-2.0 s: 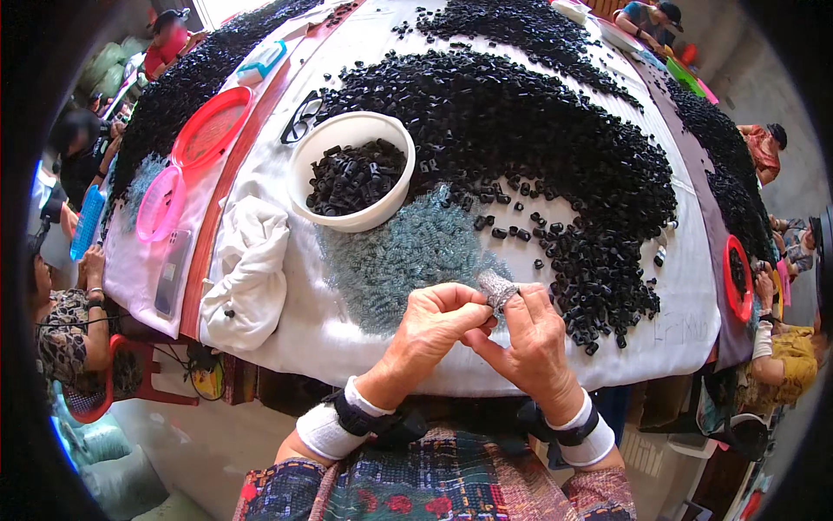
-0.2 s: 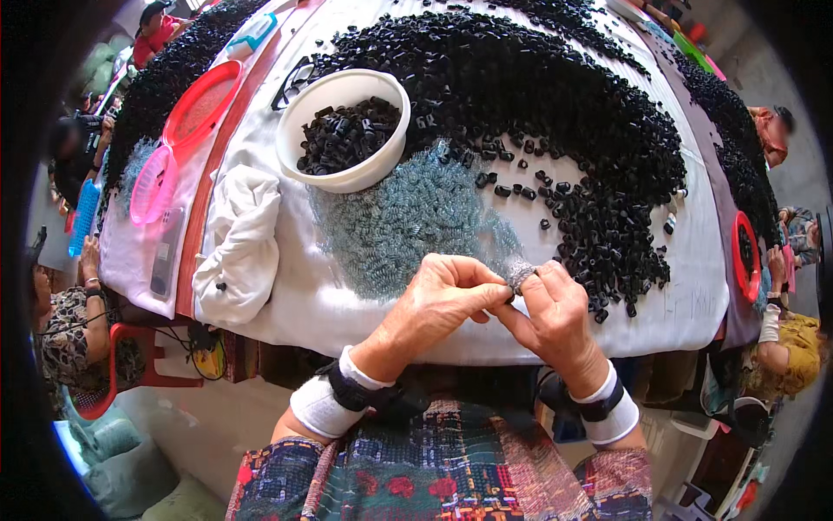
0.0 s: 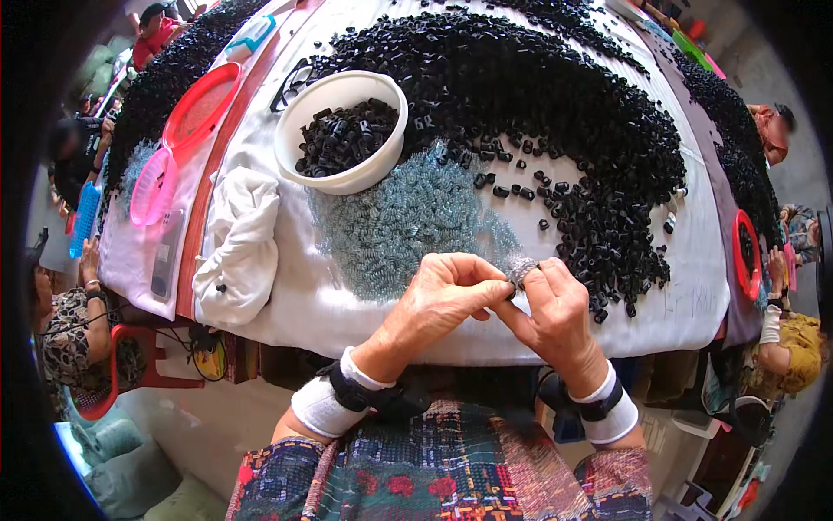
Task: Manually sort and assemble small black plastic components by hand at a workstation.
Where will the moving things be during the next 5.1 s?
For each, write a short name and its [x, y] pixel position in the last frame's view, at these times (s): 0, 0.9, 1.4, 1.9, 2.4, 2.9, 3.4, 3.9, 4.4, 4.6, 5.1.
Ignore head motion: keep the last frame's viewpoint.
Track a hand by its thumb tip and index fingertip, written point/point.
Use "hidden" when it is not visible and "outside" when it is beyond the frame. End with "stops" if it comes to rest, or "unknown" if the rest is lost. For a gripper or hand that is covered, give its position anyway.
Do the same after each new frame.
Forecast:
small black plastic component: [510, 293] [499, 280] [495, 271] [497, 263] [494, 279] [500, 283] [506, 282] [507, 297] [374, 138] hidden hidden
left hand: [508, 287]/[507, 291] [499, 294]/[500, 279] [497, 283]/[497, 272] [489, 270]/[492, 268] [492, 284]/[491, 284] [491, 282]/[492, 285] [483, 264]/[495, 276] [502, 295]/[505, 303] [365, 142]/[394, 149] [339, 130]/[366, 129] [420, 194]/[437, 193]
right hand: [499, 295]/[524, 289] [514, 277]/[513, 261] [509, 271]/[507, 253] [493, 287]/[510, 253] [484, 300]/[506, 282] [490, 294]/[508, 287] [500, 287]/[524, 279] [501, 302]/[514, 286] [566, 255]/[566, 246] [556, 274]/[552, 259] [547, 276]/[545, 263]

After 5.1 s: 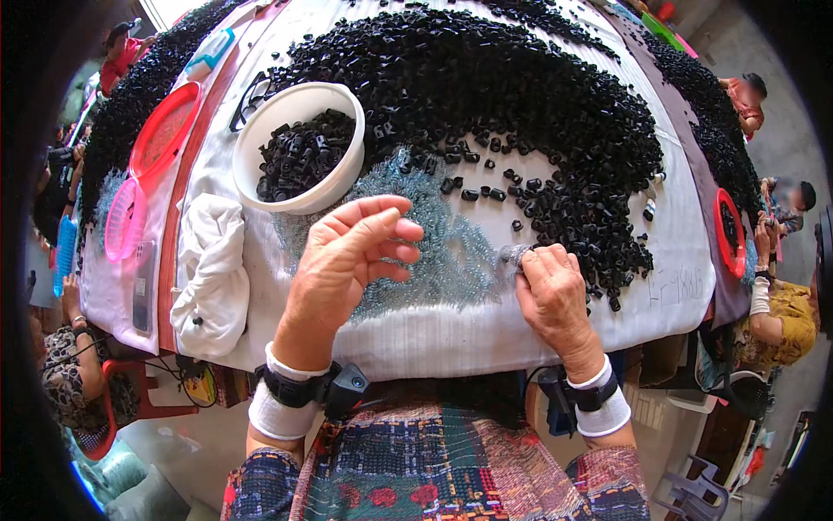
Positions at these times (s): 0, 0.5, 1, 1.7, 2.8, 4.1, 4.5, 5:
small black plastic component: hidden hidden hidden hidden [467, 274] [483, 286] [471, 274] [474, 279]
left hand: [383, 208]/[402, 204] [425, 237]/[438, 234] [444, 263]/[454, 258] [454, 268]/[462, 265] [468, 283]/[465, 271] [481, 296]/[481, 283] [469, 285]/[467, 274] [475, 290]/[473, 278]
right hand: [525, 276]/[522, 263] [539, 233]/[537, 217] [542, 231]/[539, 216] [537, 257]/[530, 238] [541, 261]/[543, 235] [513, 287]/[512, 266] [514, 321]/[512, 295] [492, 338]/[498, 329]

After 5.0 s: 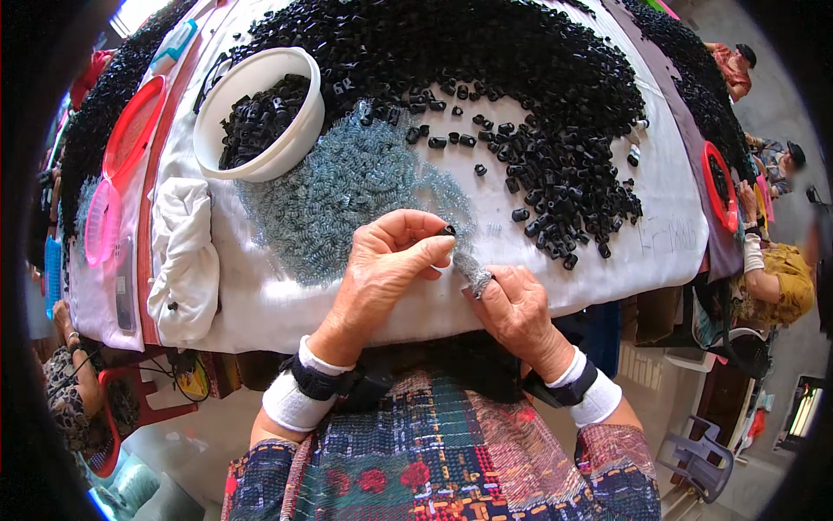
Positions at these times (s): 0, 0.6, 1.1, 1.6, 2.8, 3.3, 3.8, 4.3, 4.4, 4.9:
small black plastic component: [448, 231] [446, 230] [446, 232] [445, 233] [446, 235] [463, 247] [460, 242] [449, 236] stops
left hand: [449, 241]/[447, 230] [444, 241]/[442, 227] [445, 242]/[441, 229] [444, 243]/[442, 232] [444, 245]/[443, 235] [465, 261]/[462, 240] [459, 256]/[459, 236] [444, 245]/[447, 235] stops
right hand: [475, 296]/[479, 285] [509, 274]/[515, 285] [484, 302]/[498, 301] [566, 197]/[553, 190] [520, 231]/[513, 208] [486, 252]/[481, 227] [484, 239]/[478, 210] [516, 181]/[511, 163] [509, 179]/[503, 163] [495, 181]/[482, 163]

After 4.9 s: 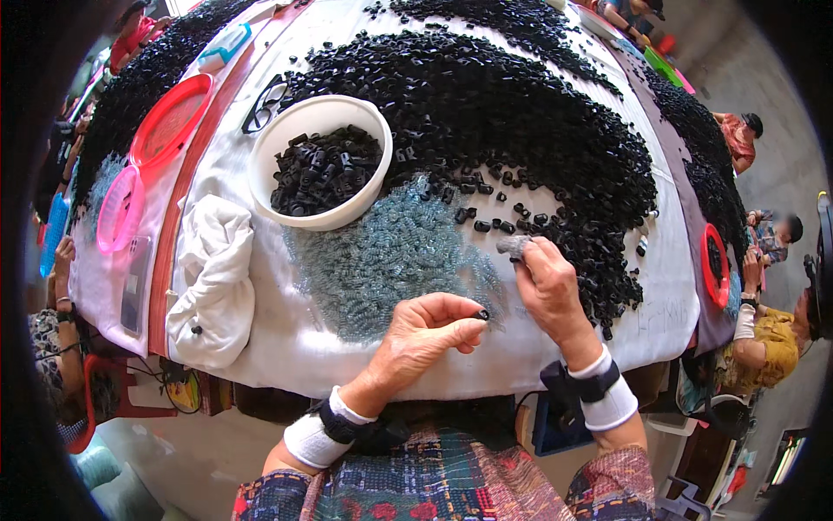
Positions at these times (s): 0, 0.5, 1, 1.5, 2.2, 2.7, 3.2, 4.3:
small black plastic cap: [514, 259] [494, 309] [491, 313] hidden hidden hidden hidden hidden
left hand: [477, 324]/[480, 314] [483, 324]/[482, 313] [483, 324]/[481, 312] [487, 313]/[485, 307] [474, 305]/[477, 305] [478, 303]/[480, 306] [468, 301]/[474, 301] [480, 313]/[479, 316]
right hand: [523, 265]/[516, 248] [499, 312]/[501, 293] [498, 313]/[500, 297] [501, 311]/[502, 297] [469, 324]/[495, 315] [473, 319]/[497, 313] [476, 315]/[495, 303] [474, 326]/[495, 320]

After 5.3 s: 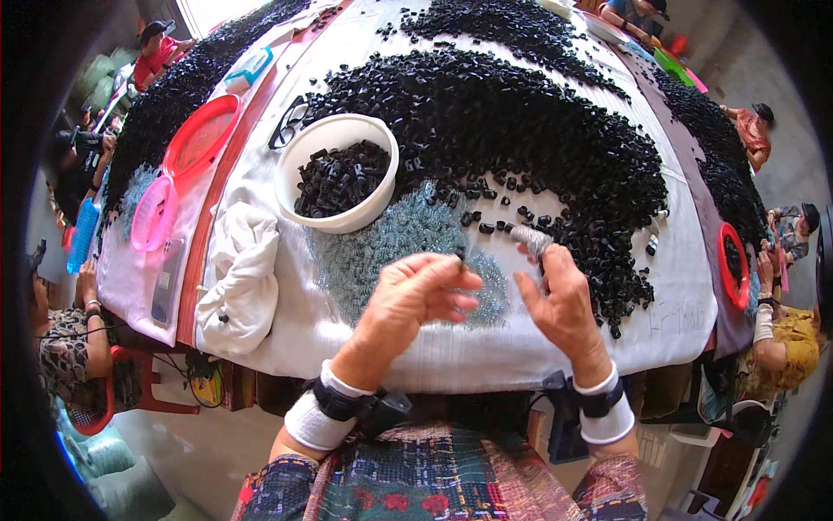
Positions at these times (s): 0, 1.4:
left hand: [448, 261]/[463, 268] [439, 275]/[450, 270]
right hand: [521, 278]/[528, 247] [547, 306]/[546, 292]

